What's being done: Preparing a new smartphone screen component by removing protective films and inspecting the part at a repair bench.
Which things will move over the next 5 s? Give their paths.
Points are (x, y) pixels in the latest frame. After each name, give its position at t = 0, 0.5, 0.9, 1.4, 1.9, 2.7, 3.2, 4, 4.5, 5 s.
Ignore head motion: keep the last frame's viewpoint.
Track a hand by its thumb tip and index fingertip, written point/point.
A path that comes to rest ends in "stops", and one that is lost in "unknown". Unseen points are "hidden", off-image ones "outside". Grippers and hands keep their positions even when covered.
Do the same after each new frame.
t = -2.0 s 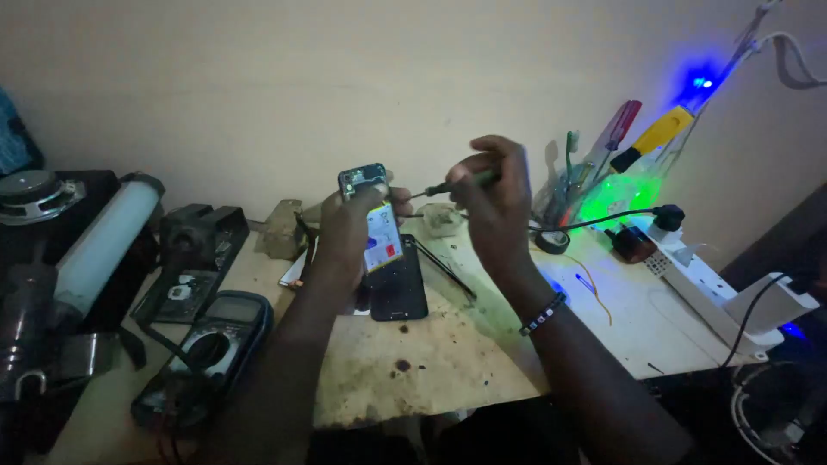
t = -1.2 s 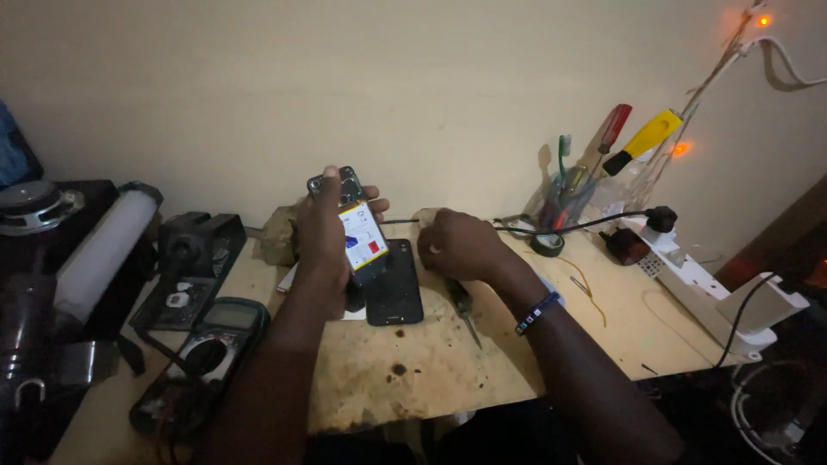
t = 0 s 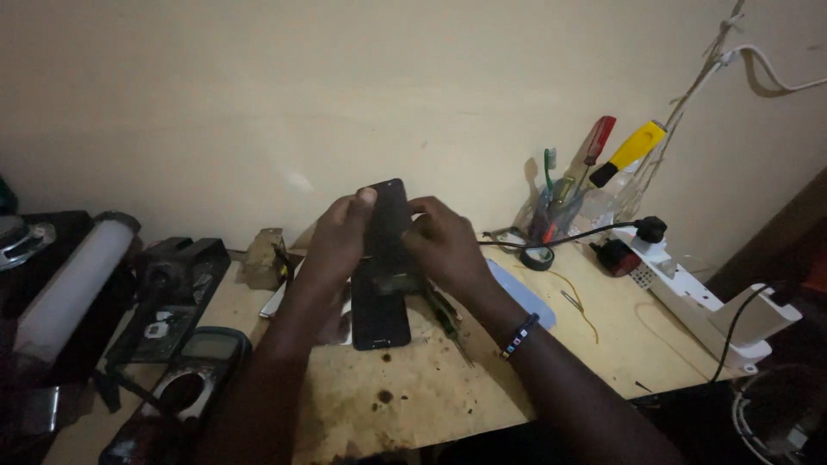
opened smartphone body: (389, 234) (412, 232) (406, 234) (402, 244) (416, 255) (418, 271) (426, 269) (447, 256) (491, 285) (505, 302)
white paper sheet: (274, 304) (274, 304) (274, 304) (274, 304) (343, 292) (344, 290) (308, 295) (301, 298) stops
left hand: (377, 182)/(381, 199) (387, 313)/(384, 313) (398, 325)/(386, 314) (406, 292)/(394, 289) (349, 275)/(355, 285) (339, 265)/(346, 257) (358, 307)/(353, 317) (363, 313)/(342, 315) (348, 304)/(336, 310) (336, 300)/(335, 311)
right hand: (405, 234)/(400, 210) (434, 227)/(423, 212) (421, 232)/(416, 218) (414, 228)/(413, 222) (431, 237)/(423, 224) (427, 252)/(420, 238) (435, 246)/(431, 235) (451, 228)/(449, 230) (500, 241)/(490, 242) (508, 257)/(503, 268)

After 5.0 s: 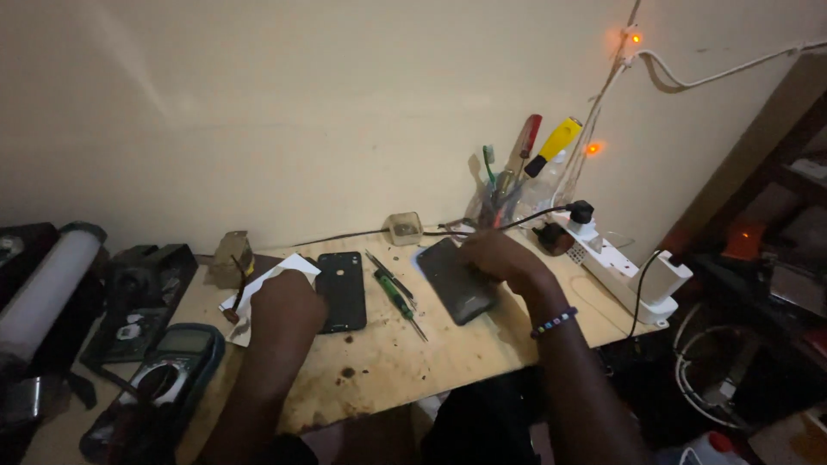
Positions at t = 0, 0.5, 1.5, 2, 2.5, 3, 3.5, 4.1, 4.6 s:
opened smartphone body: (455, 280) (449, 280) (433, 278) stops
black phone back cover: (341, 292) (341, 292) (341, 292) (341, 292) (341, 292) (341, 292) (330, 295) (328, 268) (335, 255)
white paper sheet: (270, 287) (272, 283) (272, 286) (270, 288) (232, 299) (232, 298) (229, 303) stops
left hand: (305, 290)/(304, 301) (313, 281)/(308, 296) (311, 242)/(316, 263) (318, 243)/(316, 263) (338, 257)/(315, 285) (335, 268)/(307, 283) (319, 263)/(308, 289) (313, 241)/(309, 249) (325, 235)/(315, 237)
right hand: (460, 243)/(458, 254) (381, 283)/(399, 280) (318, 302)/(319, 297) (335, 274)/(339, 277) (325, 295)/(325, 288) (331, 311)/(330, 308) (351, 282)/(365, 276) (366, 254)/(361, 257) (366, 239)/(375, 233)

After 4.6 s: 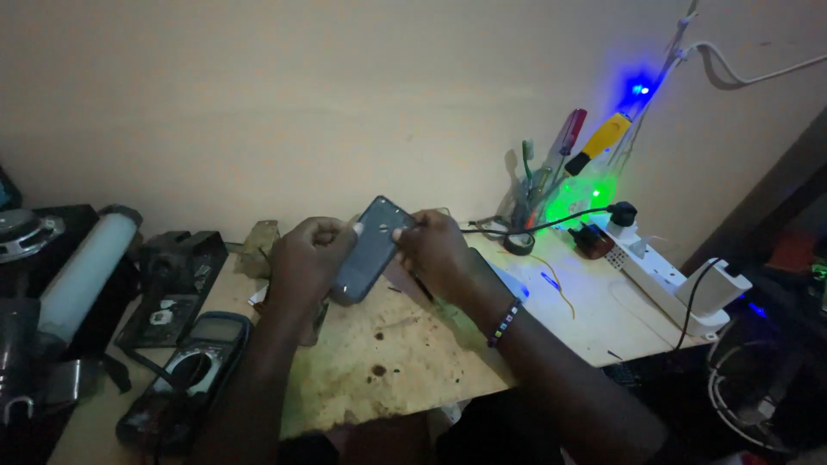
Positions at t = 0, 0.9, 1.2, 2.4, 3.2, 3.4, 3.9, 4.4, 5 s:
black phone back cover: (368, 249) (364, 215) (372, 213) (362, 213) stops
left hand: (356, 227)/(344, 229) (328, 212)/(347, 206) (340, 207)/(354, 200) (342, 219)/(341, 206) stops
right hand: (395, 234)/(404, 228) (372, 227)/(377, 230) (346, 261)/(350, 265) (409, 205)/(401, 215) (396, 218)/(388, 220) (396, 219)/(384, 218) (405, 209)/(398, 203) (391, 229)/(387, 225) (393, 220)/(390, 222)

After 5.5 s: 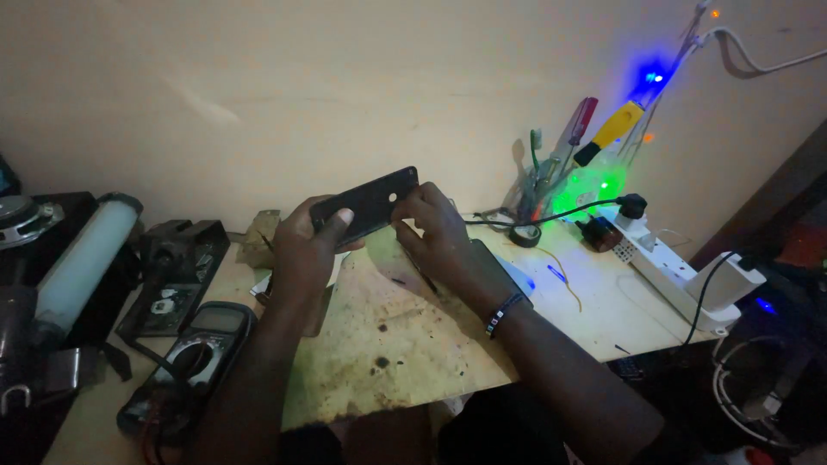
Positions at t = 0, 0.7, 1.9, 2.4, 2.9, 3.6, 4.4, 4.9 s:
right hand: (392, 221)/(392, 219) (398, 216)/(394, 213) (390, 223)/(395, 224) (407, 197)/(399, 203) (408, 194)/(398, 197) (411, 204)/(408, 189) (404, 204)/(399, 195) (403, 209)/(398, 201)

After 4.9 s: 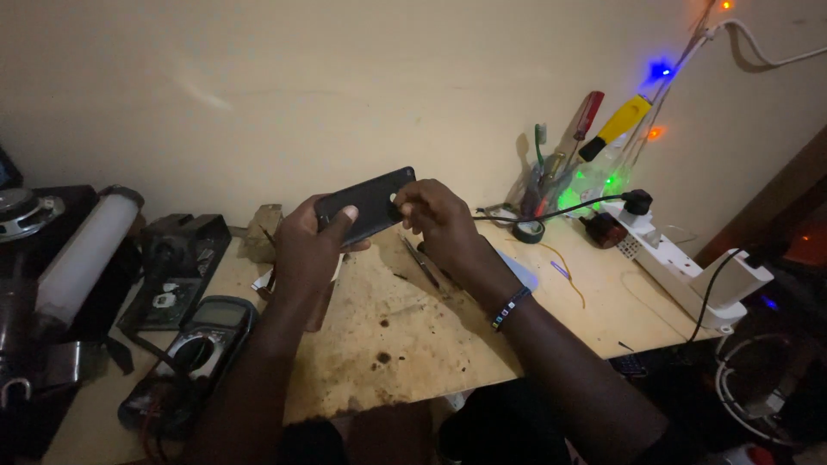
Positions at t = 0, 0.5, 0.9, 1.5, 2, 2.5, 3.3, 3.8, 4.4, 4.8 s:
right hand: (405, 204)/(400, 195) (394, 213)/(388, 216) (390, 215)/(383, 214) (400, 212)/(391, 211) (398, 220)/(387, 215) (402, 220)/(386, 212) (403, 278)/(394, 271) (400, 280)/(396, 275) (399, 237)/(389, 220) (401, 231)/(384, 215)

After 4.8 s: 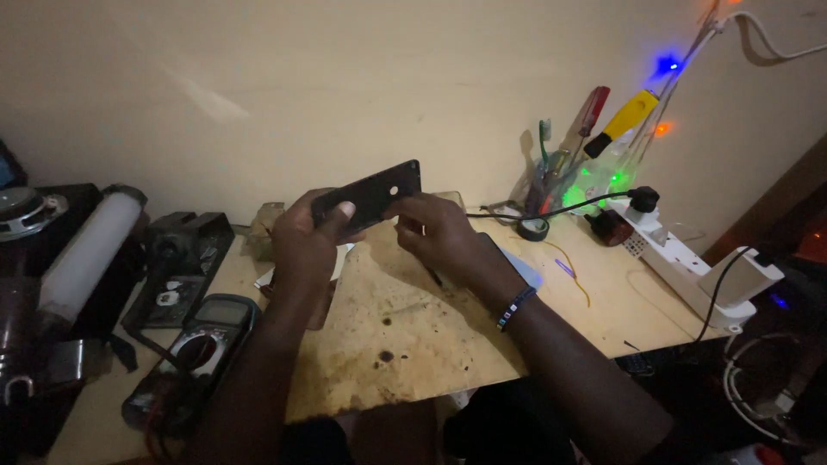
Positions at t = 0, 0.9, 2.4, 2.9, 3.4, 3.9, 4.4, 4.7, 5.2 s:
black phone back cover: (368, 200) (348, 199) (376, 206) (379, 207) (378, 210) (372, 205) stops
left hand: (345, 205)/(347, 196) (327, 204)/(311, 186) (358, 214)/(358, 184) (360, 219)/(364, 187) (363, 218)/(365, 187) (352, 214)/(352, 178) (350, 215)/(346, 181) (350, 214)/(350, 181) (375, 228)/(376, 210)
right hand: (401, 229)/(384, 214) (414, 201)/(401, 197) (388, 221)/(390, 217) (382, 223)/(393, 222) (379, 222)/(390, 222) (397, 209)/(397, 214) (398, 204)/(398, 208) (405, 199)/(400, 204) (398, 200)/(393, 212)

